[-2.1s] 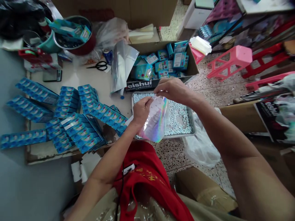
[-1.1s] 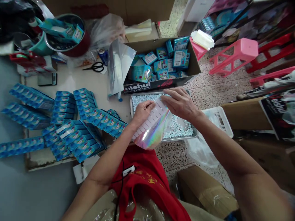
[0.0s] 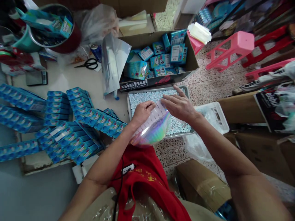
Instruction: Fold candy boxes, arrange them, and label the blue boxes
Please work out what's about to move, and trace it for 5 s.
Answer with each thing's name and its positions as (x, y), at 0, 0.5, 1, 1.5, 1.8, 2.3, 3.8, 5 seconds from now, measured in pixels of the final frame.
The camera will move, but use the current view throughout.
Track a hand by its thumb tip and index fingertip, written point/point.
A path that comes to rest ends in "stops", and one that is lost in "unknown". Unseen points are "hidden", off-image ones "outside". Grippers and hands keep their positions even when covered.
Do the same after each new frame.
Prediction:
holographic sticker sheet: (152, 126) (153, 119) (158, 118) (158, 118) (158, 118) (158, 118) (158, 118) (160, 118)
shiny label strip: hidden hidden (156, 110) (93, 144) (67, 154) (67, 151) hidden hidden
left hand: (156, 105)/(156, 109) (151, 98)/(152, 102) (145, 106)/(148, 107) (85, 148)/(90, 149) (55, 161)/(62, 161) (58, 156)/(64, 156) unknown
right hand: (165, 103)/(158, 104) (171, 101)/(169, 103) (164, 112)/(166, 114) (97, 141)/(105, 140) (73, 145)/(78, 147) (73, 144)/(78, 145) (139, 142)/(140, 142) (174, 106)/(171, 103)

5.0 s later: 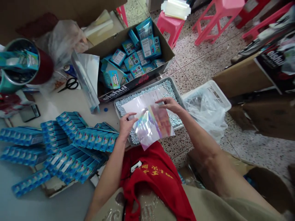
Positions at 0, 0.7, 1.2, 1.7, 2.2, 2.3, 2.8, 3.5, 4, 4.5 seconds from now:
holographic sticker sheet: (150, 120) (150, 122) (149, 126) (148, 121) (154, 122) (154, 120) (155, 117) (154, 116) stops
shiny label strip: hidden hidden hidden hidden hidden hidden hidden hidden (134, 135) (114, 165)
left hand: (137, 119)/(135, 113) (135, 113)/(133, 112) (150, 109)/(149, 111) (143, 109)/(139, 110) (137, 108)/(136, 111) (136, 108)/(136, 111) (134, 111)/(134, 113) (131, 112)/(132, 113) (126, 129)/(133, 128) (107, 162)/(115, 155)
right hand: (159, 106)/(156, 102) (162, 108)/(162, 107) (159, 108)/(159, 106) (161, 110)/(164, 111) unknown

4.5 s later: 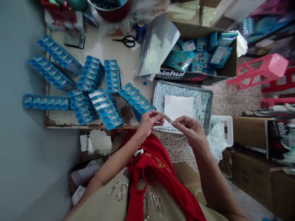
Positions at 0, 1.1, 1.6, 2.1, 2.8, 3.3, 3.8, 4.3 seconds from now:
shiny label strip: (169, 120) (106, 117) (107, 113) stops
shiny label strip: hidden hidden (109, 126) (107, 125) (110, 118) stops
left hand: (166, 114)/(161, 116) (102, 117)/(102, 119) (105, 132)/(108, 132) (101, 127)/(103, 131) (141, 125)/(139, 124) (171, 96)/(171, 95) (169, 95)/(169, 96) (173, 98)/(174, 103)

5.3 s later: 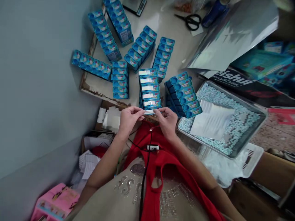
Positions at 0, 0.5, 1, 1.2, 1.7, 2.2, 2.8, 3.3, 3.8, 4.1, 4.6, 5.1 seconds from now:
holographic sticker sheet: (212, 121) (212, 121) (212, 121) (212, 121) (212, 121) (212, 121) (212, 121) (212, 121) (212, 121) (210, 114) (207, 117) (212, 116)
stack of blue candy boxes: (150, 92) (150, 92) (146, 92) (147, 92) (147, 87) stops
shiny label strip: hidden hidden (162, 123) (171, 118) (177, 99) (184, 78) (173, 77) (176, 74) stops
left hand: (147, 110)/(144, 112) (139, 107)/(133, 107) (148, 90)/(142, 87) (148, 92)/(132, 83) (195, 83)/(178, 68) (178, 76)/(176, 84) (165, 80)/(166, 83) (165, 81)/(167, 81) unknown
right hand: (155, 109)/(156, 113) (160, 108)/(162, 108) (153, 103)/(151, 106) (167, 106)/(163, 99) (226, 73)/(221, 63) (191, 72)/(194, 71) (180, 73)/(181, 69) (179, 74)/(183, 67) (199, 71)/(198, 62) (228, 106)/(225, 103) (218, 102)/(215, 97) (224, 115)/(220, 116)

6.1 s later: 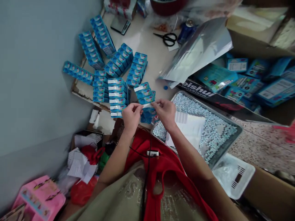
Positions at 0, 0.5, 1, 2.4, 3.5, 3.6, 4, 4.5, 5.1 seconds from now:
holographic sticker sheet: (187, 131) (187, 131) (187, 131) (187, 131) (187, 131) (187, 131) (184, 125) (186, 129) (187, 125)
shiny label strip: (147, 106) (140, 95) (140, 96) (142, 92) stops
shiny label strip: hidden (146, 109) hidden (146, 108) (143, 98) stops
left hand: (143, 106)/(143, 108) (135, 96)/(135, 98) (135, 96)/(135, 99) (144, 107)/(143, 108) unknown
right hand: (153, 103)/(154, 106) (145, 91)/(146, 95) (145, 92)/(146, 94) (144, 91)/(150, 95) (150, 96)/(149, 90) (155, 98)/(154, 91) (194, 120)/(194, 116) (191, 116)/(188, 110) (196, 129)/(196, 129)

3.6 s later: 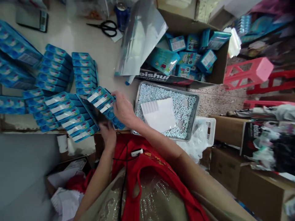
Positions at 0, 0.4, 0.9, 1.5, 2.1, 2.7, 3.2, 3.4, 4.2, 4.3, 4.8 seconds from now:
shiny label strip: hidden hidden hidden hidden hidden (164, 112) (159, 115) (156, 118) (111, 119) stops
right hand: (117, 104)/(113, 98) (164, 107)/(163, 103) (161, 105)/(157, 101) (168, 116)/(168, 116) (156, 102)/(154, 101) (163, 110)/(163, 112) (166, 114)/(166, 116) (163, 119)/(163, 119) (115, 113)/(118, 115) (115, 113)/(119, 114) (115, 111)/(122, 110)

